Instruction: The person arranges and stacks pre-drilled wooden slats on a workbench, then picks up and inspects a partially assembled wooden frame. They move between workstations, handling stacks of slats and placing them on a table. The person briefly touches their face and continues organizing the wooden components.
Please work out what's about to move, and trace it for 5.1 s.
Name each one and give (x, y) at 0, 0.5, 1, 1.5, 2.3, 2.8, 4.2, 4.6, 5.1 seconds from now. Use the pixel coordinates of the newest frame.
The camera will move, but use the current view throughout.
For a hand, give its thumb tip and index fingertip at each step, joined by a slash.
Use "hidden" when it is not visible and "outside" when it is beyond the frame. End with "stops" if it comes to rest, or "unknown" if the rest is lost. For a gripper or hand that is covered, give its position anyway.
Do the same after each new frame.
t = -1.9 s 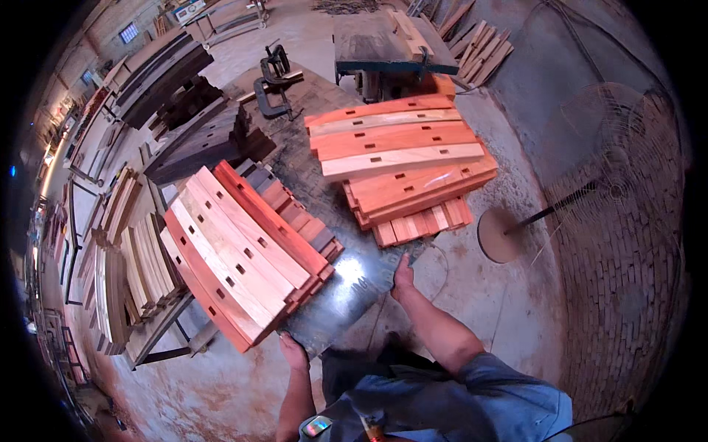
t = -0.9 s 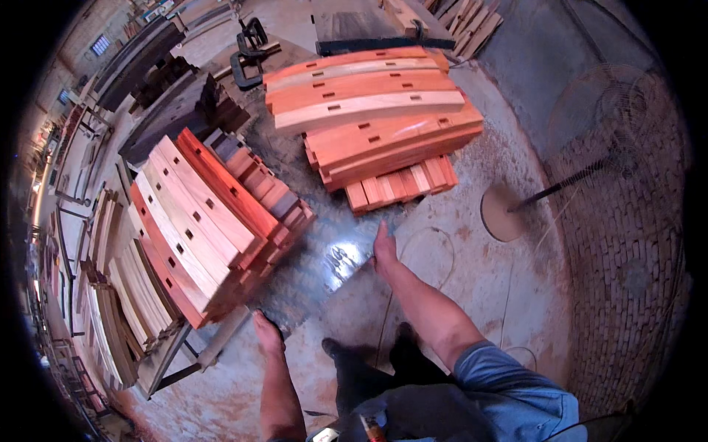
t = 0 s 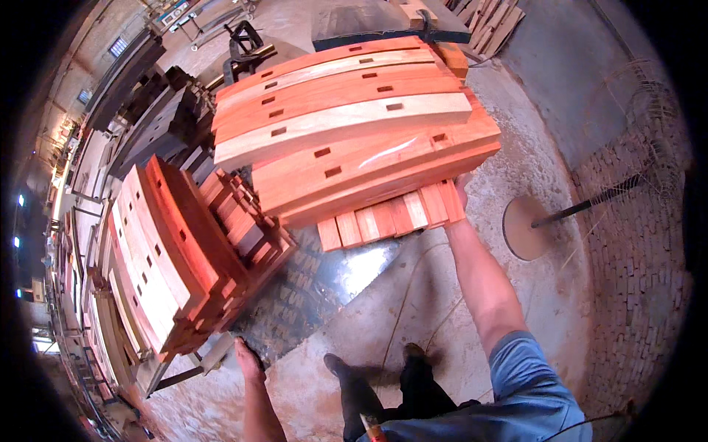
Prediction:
wheeled cart loaded with reddish wooden slats: (246, 188) (242, 187) (239, 199) (237, 198) (255, 191) (235, 210) (277, 181) (266, 175) (262, 163)
left hand: (236, 340)/(245, 333) (235, 336)/(245, 329) (236, 338)/(246, 330) (233, 338)/(244, 332) (237, 335)/(244, 334) (227, 341)/(234, 337) (255, 306)/(265, 304) (248, 301)/(256, 297) (247, 293)/(256, 290)
right hand: (461, 172)/(437, 167) (456, 173)/(439, 175) (457, 179)/(440, 179) (450, 173)/(436, 178) (457, 170)/(436, 169) (439, 168)/(423, 176) (429, 174)/(407, 176) (427, 173)/(407, 173) (431, 174)/(416, 176)

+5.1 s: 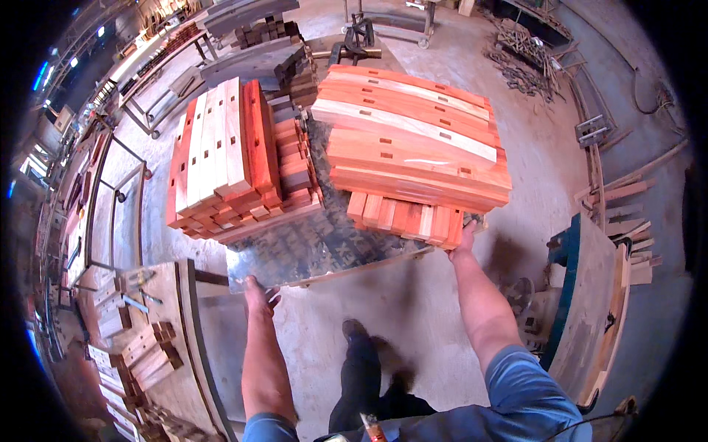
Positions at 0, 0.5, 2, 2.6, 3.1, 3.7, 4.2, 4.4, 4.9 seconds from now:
wheeled cart loaded with reddish wooden slats: (316, 160) (317, 155) (324, 259) stops
left hand: (250, 279)/(259, 282) (249, 270)/(261, 274) outside outside outside outside unknown
right hand: (471, 222)/(456, 224) (470, 221)/(452, 220) (382, 334)/(384, 344) (270, 438)/(276, 438) outside unknown

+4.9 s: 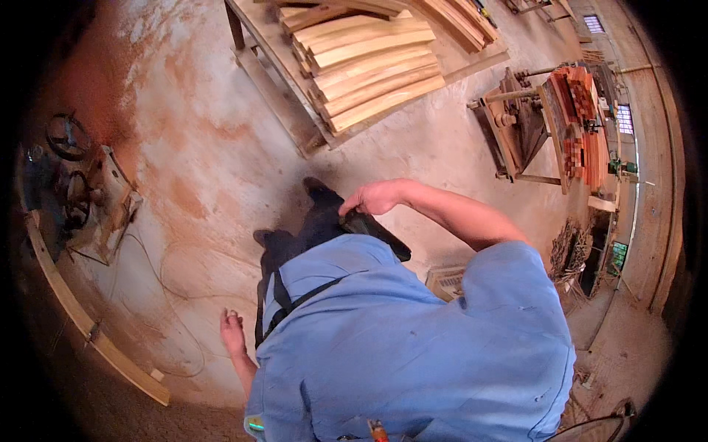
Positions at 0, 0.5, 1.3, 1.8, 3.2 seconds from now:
smartphone in a red case: hidden hidden hidden (279, 178) (254, 73)
left hand: (235, 315)/(228, 309) (218, 308)/(222, 310) (149, 223)/(153, 226) (142, 154)/(145, 156) (129, 110)/(126, 115)
right hand: (360, 215)/(344, 216) (335, 225)/(338, 220) (303, 203)/(306, 206) (266, 196)/(275, 205) (264, 81)/(262, 85)

